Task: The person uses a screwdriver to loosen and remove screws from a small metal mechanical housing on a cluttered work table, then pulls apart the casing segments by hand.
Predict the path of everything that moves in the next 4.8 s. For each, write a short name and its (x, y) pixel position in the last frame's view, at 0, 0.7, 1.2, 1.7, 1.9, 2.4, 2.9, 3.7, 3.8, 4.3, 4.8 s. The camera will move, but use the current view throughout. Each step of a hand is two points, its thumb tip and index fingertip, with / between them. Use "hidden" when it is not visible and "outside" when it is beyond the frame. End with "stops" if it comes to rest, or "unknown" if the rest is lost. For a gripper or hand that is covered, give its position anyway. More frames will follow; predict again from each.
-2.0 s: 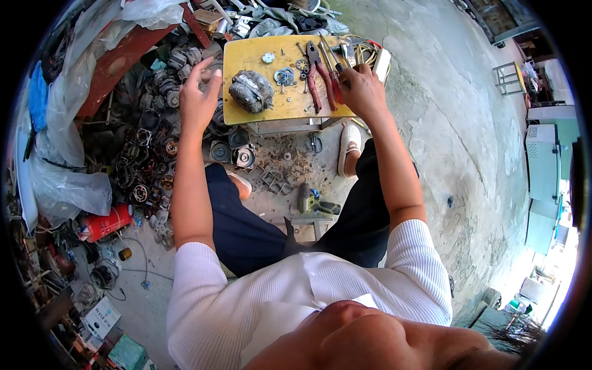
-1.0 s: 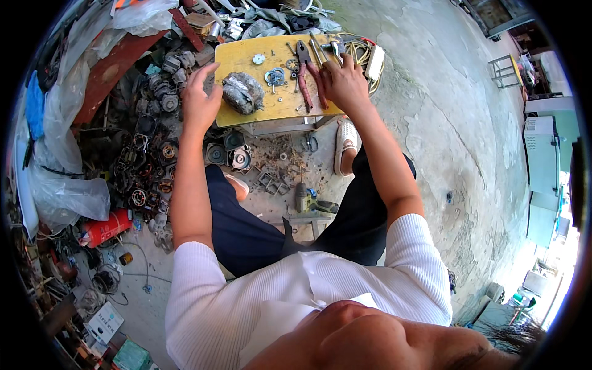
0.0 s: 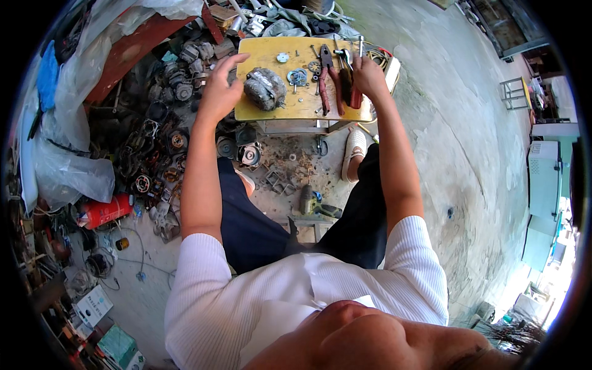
gray metal motor housing: (265, 89) (265, 90) (258, 89) (255, 75) stops
red-handled screwdriver: (359, 72) (346, 66) (400, 72) (321, 74) (318, 72) (293, 75) (285, 72) (286, 59) (287, 59) (287, 56) (293, 51)
left hand: (235, 83)/(246, 55) (252, 102)/(263, 66) (254, 102)/(250, 71) (266, 85)/(232, 64) (267, 88)/(236, 59) (266, 90)/(246, 59) (268, 88)/(247, 59) (274, 92)/(246, 63) (275, 92)/(245, 63) (275, 92)/(246, 62) (271, 94)/(244, 61)
right hand: (353, 54)/(356, 64) (339, 72)/(352, 74) (407, 60)/(402, 61) (332, 80)/(325, 75) (334, 80)/(326, 75) (333, 70)/(323, 84) (325, 73)/(327, 75) (348, 60)/(341, 57) (350, 60)/(343, 54) stops

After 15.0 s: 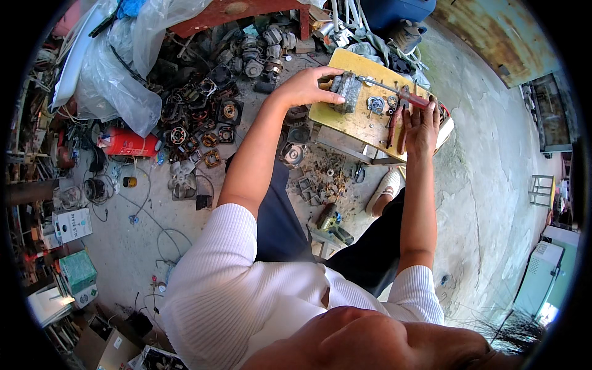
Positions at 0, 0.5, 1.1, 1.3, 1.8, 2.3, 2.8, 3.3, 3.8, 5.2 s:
red-handled screwdriver: (398, 92) (399, 92) (398, 92) (397, 93) (400, 93) (399, 92) (397, 92) (399, 93) (401, 93) (410, 94)
right hand: (430, 106)/(431, 98) (431, 106)/(433, 97) (431, 105)/(432, 97) (431, 105)/(432, 98) (432, 107)/(435, 98) (431, 105)/(433, 97) (430, 104)/(432, 97) (433, 105)/(432, 97) (434, 107)/(435, 98) (438, 106)/(445, 99)

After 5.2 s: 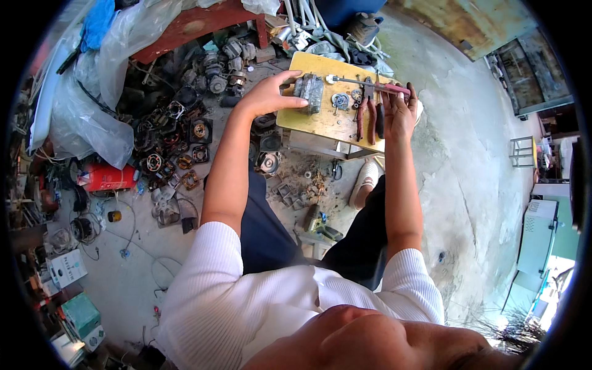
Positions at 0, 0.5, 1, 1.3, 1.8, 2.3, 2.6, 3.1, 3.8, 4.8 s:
red-handled screwdriver: (372, 85) (352, 114) (347, 113) (345, 112) (346, 111) (348, 113) (348, 112) (358, 114) (372, 107) (354, 115)
left hand: (305, 104)/(298, 74) (319, 105)/(301, 76) (321, 107)/(304, 79) (321, 108)/(304, 78) (322, 108)/(304, 78) (320, 108)/(304, 79) (321, 108)/(303, 79) (321, 107)/(303, 78) (305, 115)/(299, 75) (306, 112)/(301, 77)
right hand: (401, 92)/(408, 84) (331, 76)/(336, 85) (326, 79)/(332, 89) (323, 78)/(326, 84) (323, 82)/(326, 84) (324, 81)/(328, 83) (323, 80)/(326, 83) (334, 81)/(338, 83) (403, 80)/(383, 90) (381, 108)/(367, 110)

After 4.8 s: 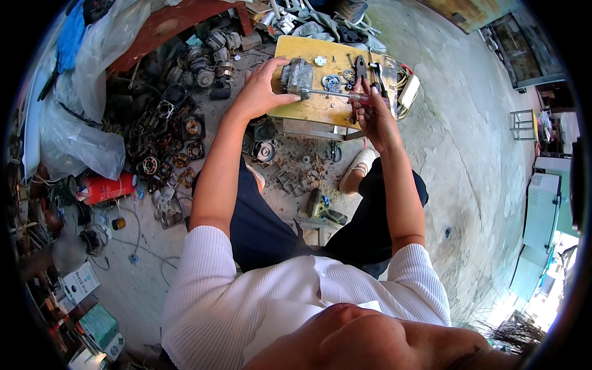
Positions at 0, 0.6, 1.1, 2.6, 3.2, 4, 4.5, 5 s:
red-handled screwdriver: (348, 95) (352, 88) stops
right hand: (375, 87)/(360, 89) (382, 84)/(375, 88) (388, 84)/(386, 78) stops

